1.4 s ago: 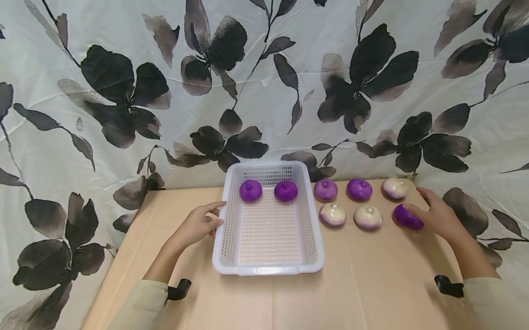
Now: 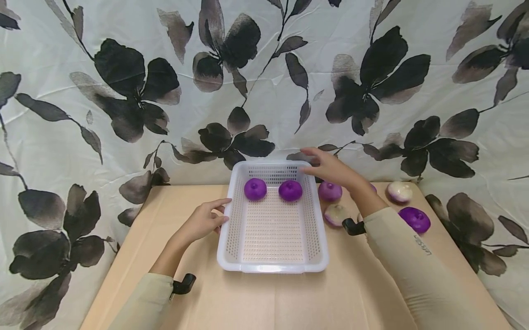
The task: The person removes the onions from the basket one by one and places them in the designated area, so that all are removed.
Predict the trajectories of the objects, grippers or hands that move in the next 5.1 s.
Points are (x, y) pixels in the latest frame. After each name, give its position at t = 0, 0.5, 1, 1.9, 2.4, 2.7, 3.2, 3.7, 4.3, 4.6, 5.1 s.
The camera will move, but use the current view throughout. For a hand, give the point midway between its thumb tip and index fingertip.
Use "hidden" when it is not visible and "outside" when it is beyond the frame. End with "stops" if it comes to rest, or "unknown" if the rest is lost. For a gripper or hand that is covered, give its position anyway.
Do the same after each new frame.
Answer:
purple onion: (290, 191) (290, 191) (290, 191) (279, 190) (278, 189) (279, 189) (283, 185) (285, 178) (299, 180) (313, 185) (338, 196)
right hand: (300, 159) (284, 161) (287, 166) (281, 186) (279, 186) (281, 187) (283, 182) (284, 174) (298, 176) (311, 182) (336, 193)

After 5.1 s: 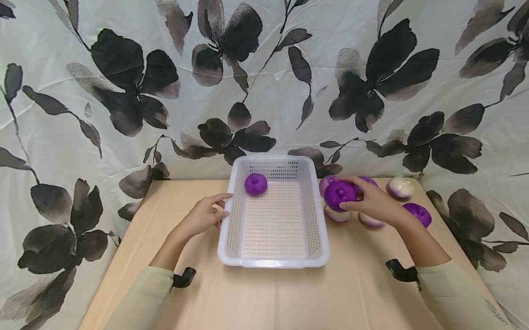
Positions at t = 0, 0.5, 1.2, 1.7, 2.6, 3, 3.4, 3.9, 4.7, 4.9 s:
purple onion: (340, 195) (351, 216) (348, 239) (346, 242) stops
right hand: (338, 192) (350, 214) (346, 236) (344, 239) (343, 240) (342, 241) (341, 241) (347, 230) (325, 187) (312, 178)

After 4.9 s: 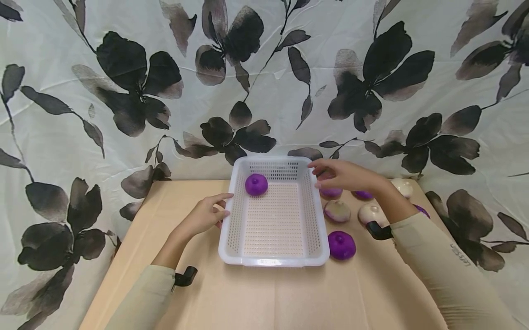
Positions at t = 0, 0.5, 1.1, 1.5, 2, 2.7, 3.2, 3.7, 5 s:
purple onion: (256, 185) (256, 185) (256, 185) (256, 185) (257, 184) (256, 184) (256, 183) (263, 172) (335, 182)
right hand: (312, 177) (281, 172) (264, 172) (260, 175) (255, 180) (254, 182) (253, 181) (259, 170) (334, 182)

